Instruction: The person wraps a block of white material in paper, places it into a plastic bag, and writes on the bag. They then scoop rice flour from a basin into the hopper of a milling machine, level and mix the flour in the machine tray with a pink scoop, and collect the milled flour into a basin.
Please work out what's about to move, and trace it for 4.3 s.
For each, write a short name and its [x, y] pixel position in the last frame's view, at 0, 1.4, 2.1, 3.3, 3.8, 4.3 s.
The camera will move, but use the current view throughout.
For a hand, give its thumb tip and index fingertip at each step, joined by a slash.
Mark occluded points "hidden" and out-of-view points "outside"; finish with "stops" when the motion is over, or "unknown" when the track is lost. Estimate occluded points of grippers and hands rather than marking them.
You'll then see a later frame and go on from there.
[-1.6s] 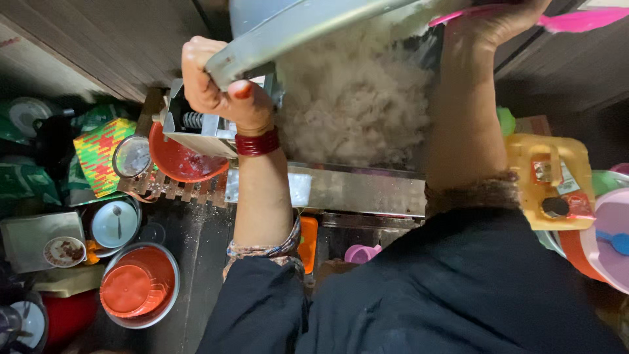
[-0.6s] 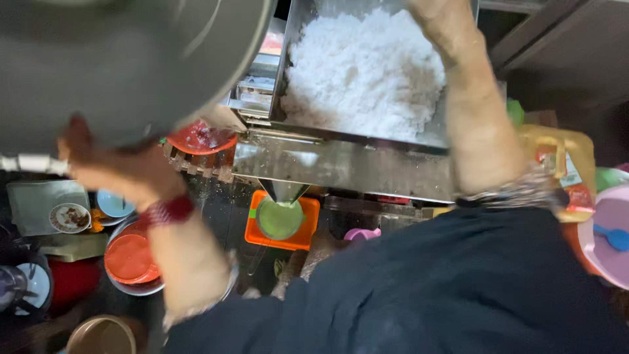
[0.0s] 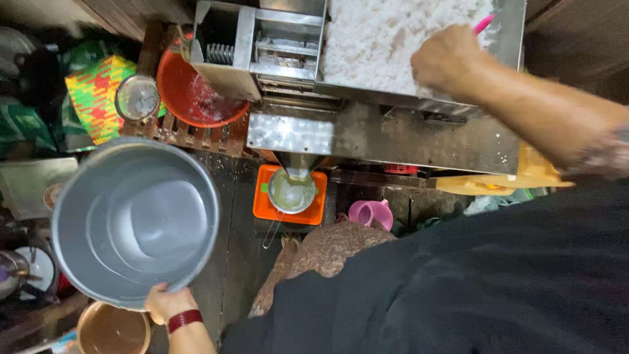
large grey basin: [136, 222] [182, 219] [199, 200] [218, 274] [206, 235] [248, 207]
pink plastic scoop: [472, 31] [443, 35] [419, 39] hidden hidden hidden
left hand: [159, 281]/[157, 283] [179, 281]/[176, 285] [187, 260]/[181, 258] [222, 321]/[221, 324] [205, 294]/[197, 287] [207, 266]/[205, 253]
right hand: [428, 69]/[438, 73] [454, 46]/[465, 40] [421, 47]/[436, 50] unknown

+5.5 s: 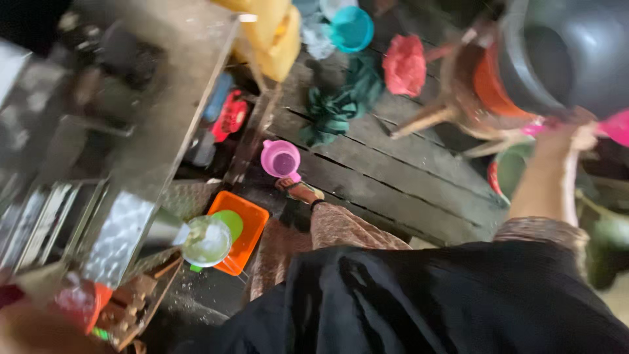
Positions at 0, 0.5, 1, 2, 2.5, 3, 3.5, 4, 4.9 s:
pink plastic scoop: [595, 128] [375, 100] outside outside outside outside outside outside outside
right hand: [606, 111]/[581, 111] [356, 101]/[352, 111] outside outside outside outside outside outside outside

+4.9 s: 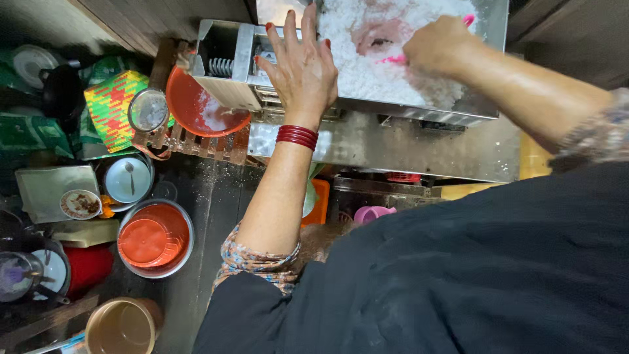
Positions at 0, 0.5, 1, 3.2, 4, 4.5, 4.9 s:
pink plastic scoop: [408, 55] [399, 48] [394, 68] [390, 70] [408, 54] [410, 51] [407, 12]
left hand: [323, 46]/[308, 4] [322, 47]/[306, 6] [326, 44]/[308, 8] [334, 61]/[330, 61] [331, 46]/[315, 2] stops
right hand: [423, 62]/[426, 61] [401, 63]/[400, 56] [413, 64]/[421, 65] [397, 70]/[406, 70] [412, 59]/[415, 57] [398, 70]/[403, 72] [412, 28]/[423, 29]

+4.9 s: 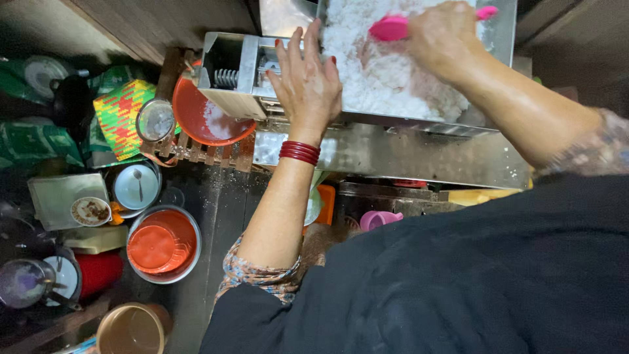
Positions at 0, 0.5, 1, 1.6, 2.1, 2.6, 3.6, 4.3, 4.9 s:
pink plastic scoop: [408, 26] [418, 51] [395, 61] [398, 60] [471, 132] outside outside outside outside
left hand: [330, 62]/[312, 20] [328, 64]/[311, 21] [325, 63]/[306, 21] [323, 65]/[301, 23] [303, 76]/[289, 43] [441, 241]/[460, 234] outside outside outside
right hand: [413, 42]/[424, 42] [452, 56]/[454, 55] [406, 70]/[413, 71] [407, 57]/[405, 54] [469, 175]/[473, 174] outside outside outside outside

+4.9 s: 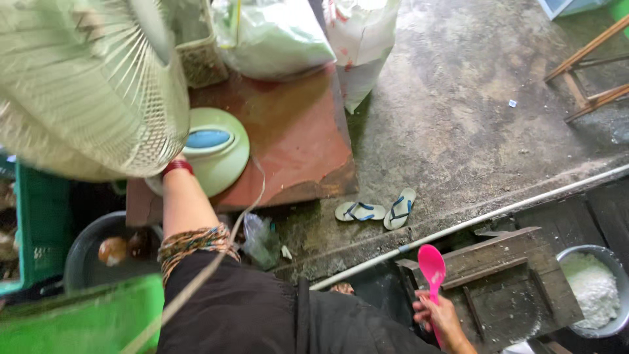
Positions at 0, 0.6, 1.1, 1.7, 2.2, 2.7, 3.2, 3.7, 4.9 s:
pink plastic scoop: [433, 278] [390, 203] [393, 236] [442, 307] outside outside outside outside hidden
pale green table fan: [118, 93] [171, 105] [180, 104] [220, 142] hidden hidden hidden hidden hidden
left hand: [176, 113]/[124, 131] [224, 124]/[197, 134] [226, 116]/[213, 136] [257, 213]/[239, 214] outside outside outside outside outside
right hand: [418, 290]/[412, 284] [378, 225]/[370, 220] [382, 256]/[374, 251] [427, 334]/[417, 322] outside outside outside outside unknown

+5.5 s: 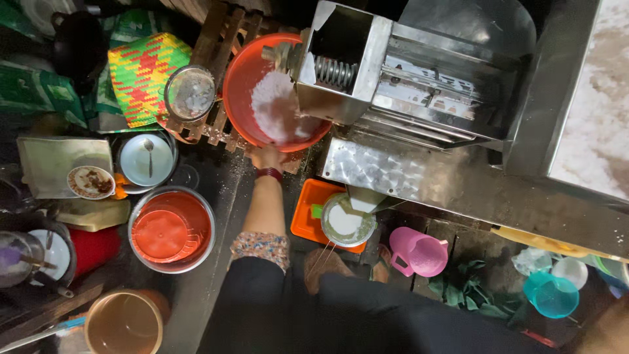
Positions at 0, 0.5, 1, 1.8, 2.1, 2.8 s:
pink plastic scoop: hidden hidden outside [589, 105] [567, 109] [551, 102]
orange basin with white residue: [275, 93] [277, 96] [305, 118] [337, 137] stops
left hand: [268, 135]/[267, 132] [277, 131]/[272, 128] [291, 136]/[249, 136] [555, 91]/[577, 25] [559, 88]/[575, 24] [559, 89]/[568, 36]

